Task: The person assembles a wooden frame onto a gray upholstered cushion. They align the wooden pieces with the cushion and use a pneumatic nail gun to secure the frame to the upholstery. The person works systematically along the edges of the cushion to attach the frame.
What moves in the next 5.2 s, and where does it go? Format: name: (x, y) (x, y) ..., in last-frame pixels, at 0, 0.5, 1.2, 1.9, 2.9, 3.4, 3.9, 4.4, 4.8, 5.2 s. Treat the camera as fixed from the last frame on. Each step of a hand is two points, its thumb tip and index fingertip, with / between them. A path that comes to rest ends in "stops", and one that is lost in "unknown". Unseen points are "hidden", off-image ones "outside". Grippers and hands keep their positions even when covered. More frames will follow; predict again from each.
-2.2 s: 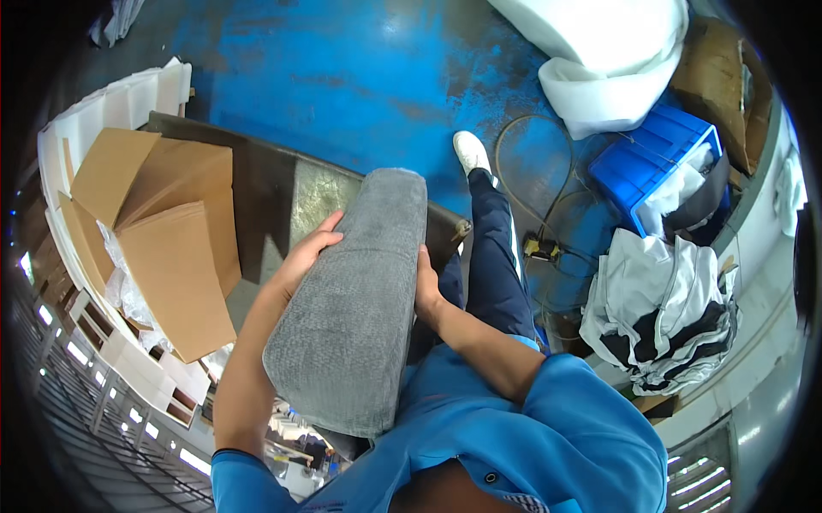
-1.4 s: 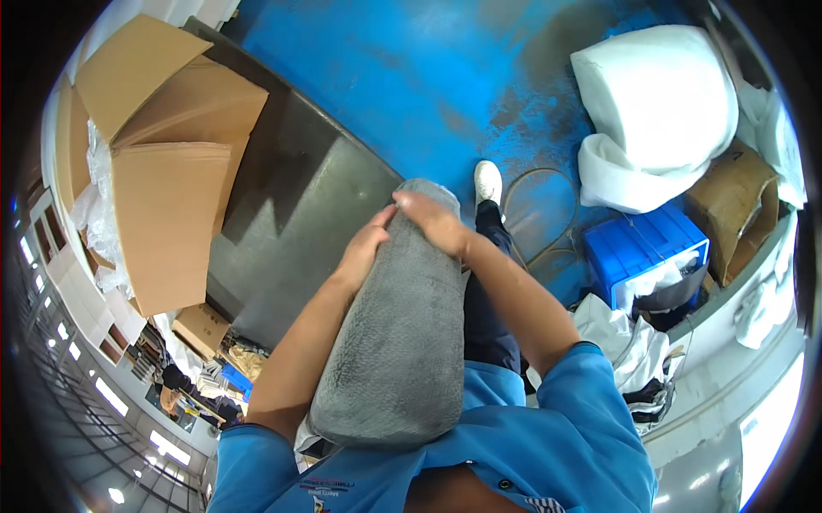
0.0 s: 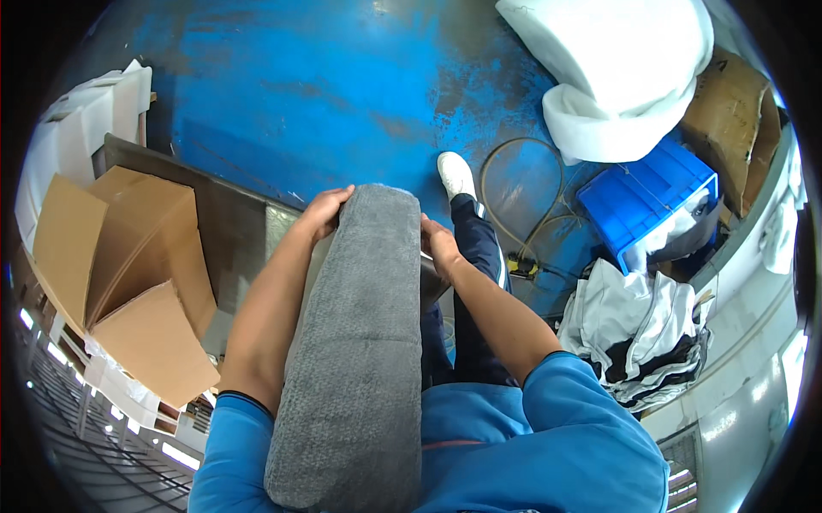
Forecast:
gray upholstered armrest with wooden frame: (360, 340) (369, 338) (359, 339) (369, 341) (399, 335) (344, 426) (354, 459) (331, 455) (345, 441) (361, 408)
left hand: (354, 183)/(361, 194) (361, 174)/(363, 189) (368, 181)/(362, 197) (369, 179)/(363, 195) (374, 175)/(373, 184) (281, 380)/(319, 326) (293, 433)/(301, 394) (416, 448)/(383, 446) (403, 482)/(390, 477) (401, 377)/(405, 357)
right hand: (423, 211)/(411, 223) (405, 175)/(410, 183) (431, 207)/(415, 228) (413, 185)/(411, 196) (380, 173)/(394, 173) (437, 429)/(389, 366) (404, 429)/(357, 380) (393, 441)/(355, 398) (387, 430)/(348, 378) (382, 452)/(342, 382)

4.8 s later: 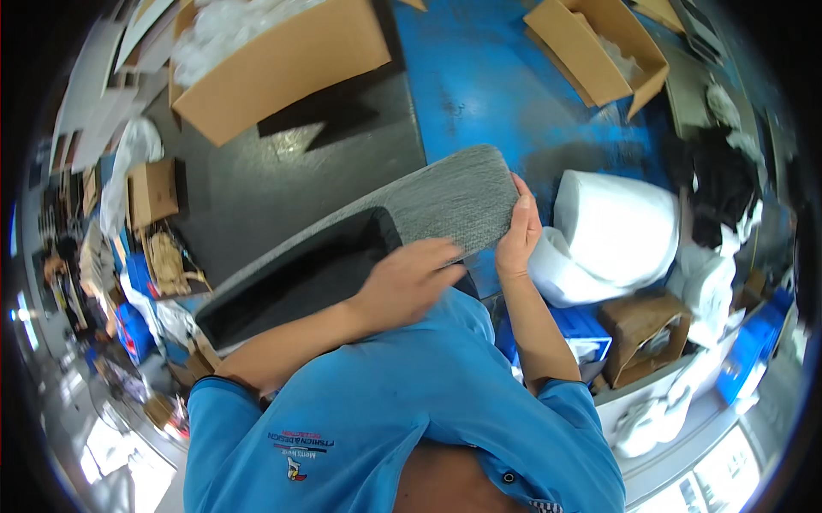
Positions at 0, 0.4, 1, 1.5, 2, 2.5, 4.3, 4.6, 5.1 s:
gray upholstered armrest with wooden frame: (372, 241) (359, 255) (384, 235) (385, 229) (368, 241) (347, 247) (324, 266) (320, 271) (263, 303)
left hand: (432, 282)/(450, 255) (408, 257)/(401, 259) (396, 246)/(397, 239) (419, 245)/(426, 218) (377, 267)/(386, 255) (362, 245)/(362, 236) (237, 288)/(230, 275) (239, 295)/(234, 281) (227, 312)/(227, 287)
right hand: (523, 198)/(508, 178) (531, 195)/(519, 172) (551, 213)/(568, 204) (446, 253)/(425, 234) (458, 256)/(469, 241) (393, 229)/(397, 211) (448, 171)/(433, 164) (449, 175)/(441, 168) (241, 302)/(248, 307)

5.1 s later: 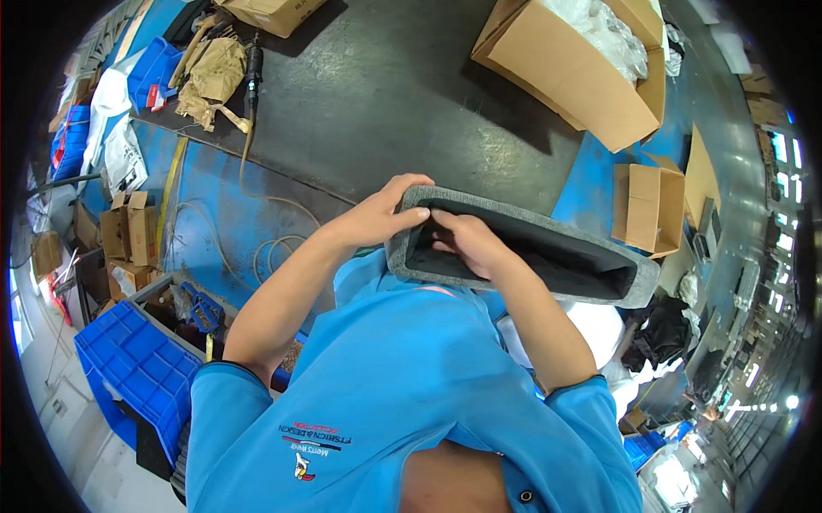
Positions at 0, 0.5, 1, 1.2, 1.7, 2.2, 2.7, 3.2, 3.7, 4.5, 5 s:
gray upholstered armrest with wooden frame: (520, 246) (515, 245) (519, 245) (519, 244) (515, 243) (519, 250) (543, 248) (529, 204) (519, 180) (457, 206) (453, 227)
left hand: (421, 212)/(431, 183) (424, 209)/(431, 173) (412, 225)/(403, 177) (408, 226)/(399, 179) (411, 221)/(399, 175) (410, 270)/(412, 261) (451, 286)/(464, 252) (495, 238)/(495, 210) (497, 181)/(488, 155) (412, 217)/(430, 194) (380, 214)/(422, 201)
right hand: (436, 214)/(420, 222) (424, 218)/(419, 220) (414, 244)/(417, 252) (415, 253)/(419, 251) (417, 239)/(415, 231) (475, 264)/(477, 248) (500, 274)/(506, 259) (491, 263)/(475, 269) (497, 247)/(473, 236) (458, 287)/(439, 278) (466, 284)/(462, 276)

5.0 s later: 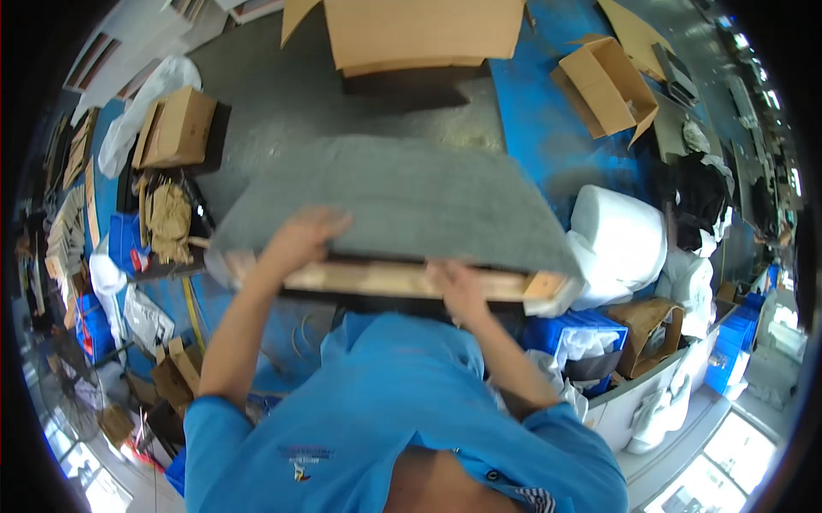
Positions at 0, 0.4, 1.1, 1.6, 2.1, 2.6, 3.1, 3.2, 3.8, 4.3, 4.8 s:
gray upholstered armrest with wooden frame: (392, 224) (390, 196) (399, 177) (400, 186) (399, 186) (379, 181) (380, 182) (384, 184) (393, 182) (399, 182) (400, 177)
left hand: (325, 252)/(349, 220) (335, 166)/(335, 139) (372, 192)/(373, 171) (351, 216)/(345, 208) (339, 205)/(329, 201) (330, 193)/(332, 186) (312, 200)/(318, 190) (311, 202)/(316, 193) (306, 201)/(311, 192) (307, 190)/(311, 181) (317, 201)/(317, 192)
right hand: (436, 267)/(433, 262) (444, 193)/(470, 194) (435, 180)/(449, 183) (429, 217)/(430, 212) (410, 205)/(434, 213) (447, 199)/(447, 192) (466, 201)/(459, 193) (458, 210)/(462, 196) (457, 208)/(463, 206) (435, 202)/(455, 197) (497, 209)/(490, 202)

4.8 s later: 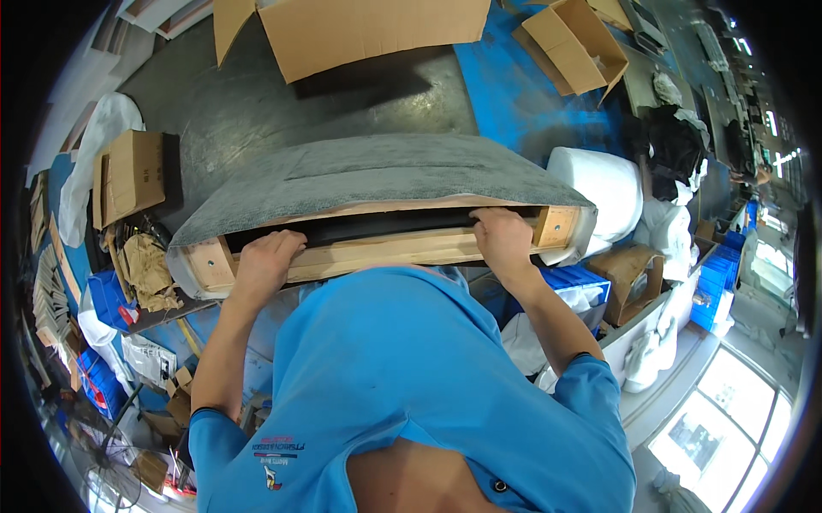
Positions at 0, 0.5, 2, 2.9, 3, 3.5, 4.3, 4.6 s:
gray upholstered armrest with wooden frame: (381, 209) (381, 208) (366, 235) (366, 231) (366, 230) (367, 231) (372, 226) (375, 223)
left hand: (302, 251)/(300, 242) (294, 250)/(289, 244) (305, 284)/(306, 273) (326, 269)/(322, 258) (337, 269)/(338, 255) (337, 281)/(344, 269) (339, 272)/(353, 261) (350, 281)/(368, 260)
right hand: (482, 223)/(474, 215) (498, 235)/(491, 226) (471, 239)/(465, 230) (463, 230)/(449, 220) (465, 236)/(451, 227) (465, 242)/(455, 235) (476, 246)/(462, 235) (472, 254)/(467, 241)

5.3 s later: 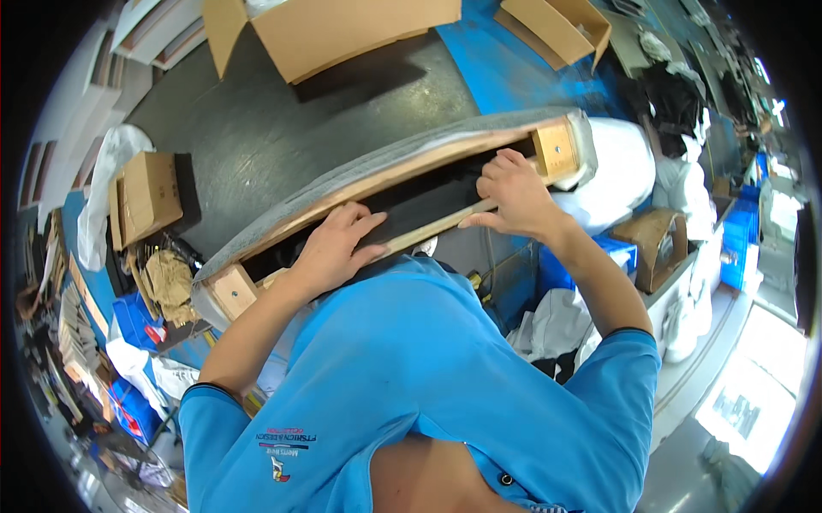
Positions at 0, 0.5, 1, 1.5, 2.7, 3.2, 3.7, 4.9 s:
gray upholstered armrest with wooden frame: (392, 199) (385, 208) (386, 204) (422, 193) hidden (413, 195) (368, 234) (359, 215)
yellow pneumatic nail gun: hidden hidden hidden hidden (453, 297) (512, 303) (469, 240) (492, 235)
left hand: (379, 257)/(384, 227) (360, 246)/(360, 237) (371, 264)/(384, 249) (383, 252)/(400, 218) unknown
right hand: (472, 223)/(486, 195) (447, 212)/(439, 203) (460, 235)/(448, 224) (446, 226)/(441, 215) (454, 301)/(457, 297) (497, 316)/(497, 296) (454, 246)/(465, 239) (477, 234)/(481, 232)

